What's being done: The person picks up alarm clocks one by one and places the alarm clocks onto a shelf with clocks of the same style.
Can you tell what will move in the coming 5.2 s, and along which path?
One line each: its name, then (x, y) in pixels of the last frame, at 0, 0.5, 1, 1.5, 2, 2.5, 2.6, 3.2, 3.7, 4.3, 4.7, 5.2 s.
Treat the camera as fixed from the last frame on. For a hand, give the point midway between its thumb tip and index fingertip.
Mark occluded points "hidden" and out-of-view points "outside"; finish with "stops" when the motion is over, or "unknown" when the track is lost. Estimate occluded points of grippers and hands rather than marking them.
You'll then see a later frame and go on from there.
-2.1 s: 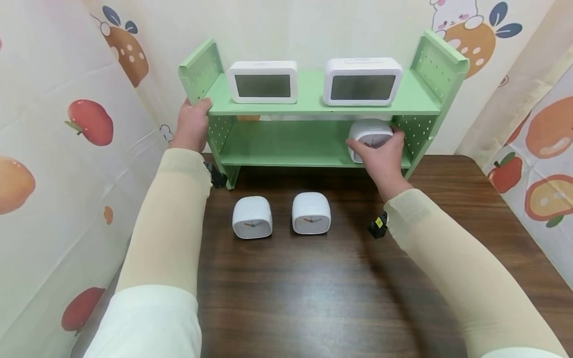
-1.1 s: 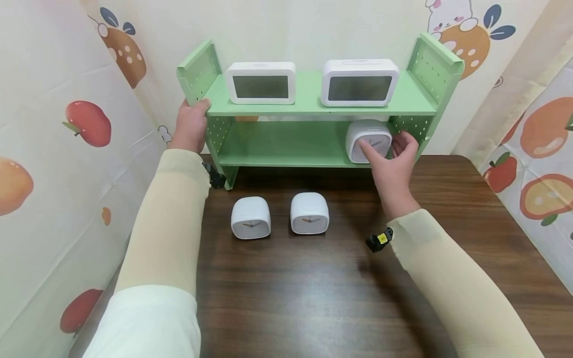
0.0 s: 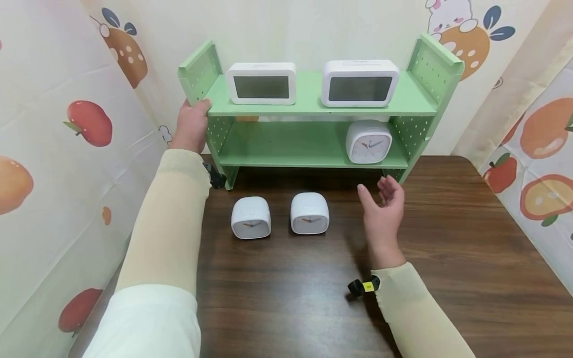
white rounded analog alarm clock: (310, 214) (310, 214) (310, 214) (310, 214) (310, 213) (308, 212) (308, 212) (309, 211) (311, 207) (315, 181) (311, 155) (312, 145)
right hand: (376, 180) (331, 188) (318, 198) (313, 200) (310, 207) (307, 207) (307, 207) (308, 207) (311, 202) (314, 175) (310, 147) (312, 135)

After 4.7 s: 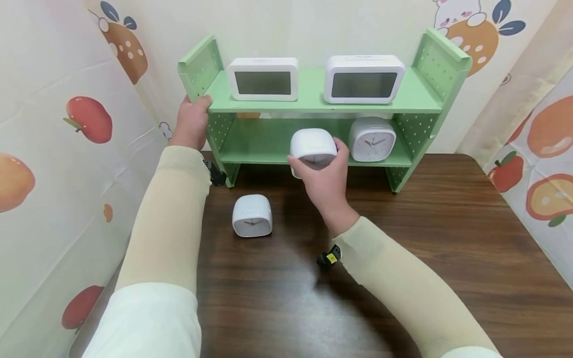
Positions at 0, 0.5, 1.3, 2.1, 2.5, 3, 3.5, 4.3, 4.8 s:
white rounded analog alarm clock: (313, 153) (315, 143) (312, 140) stops
right hand: (312, 145) (314, 132) (312, 129) (312, 130) (319, 142) (380, 121) (472, 83) (432, 82) (436, 86)

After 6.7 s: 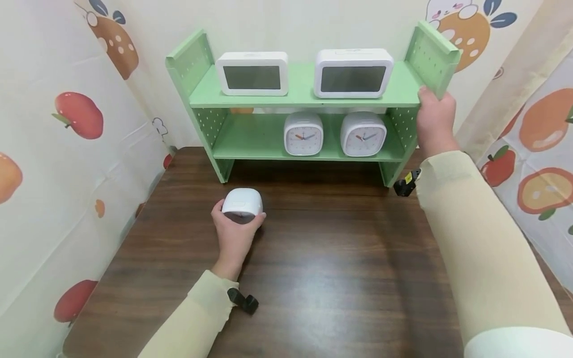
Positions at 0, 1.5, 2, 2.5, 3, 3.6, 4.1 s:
white rounded analog alarm clock: (243, 209) (233, 195) (232, 152) (239, 135) stops
left hand: (241, 207) (231, 189) (230, 144) (238, 123) (244, 123) (243, 124) (236, 123)

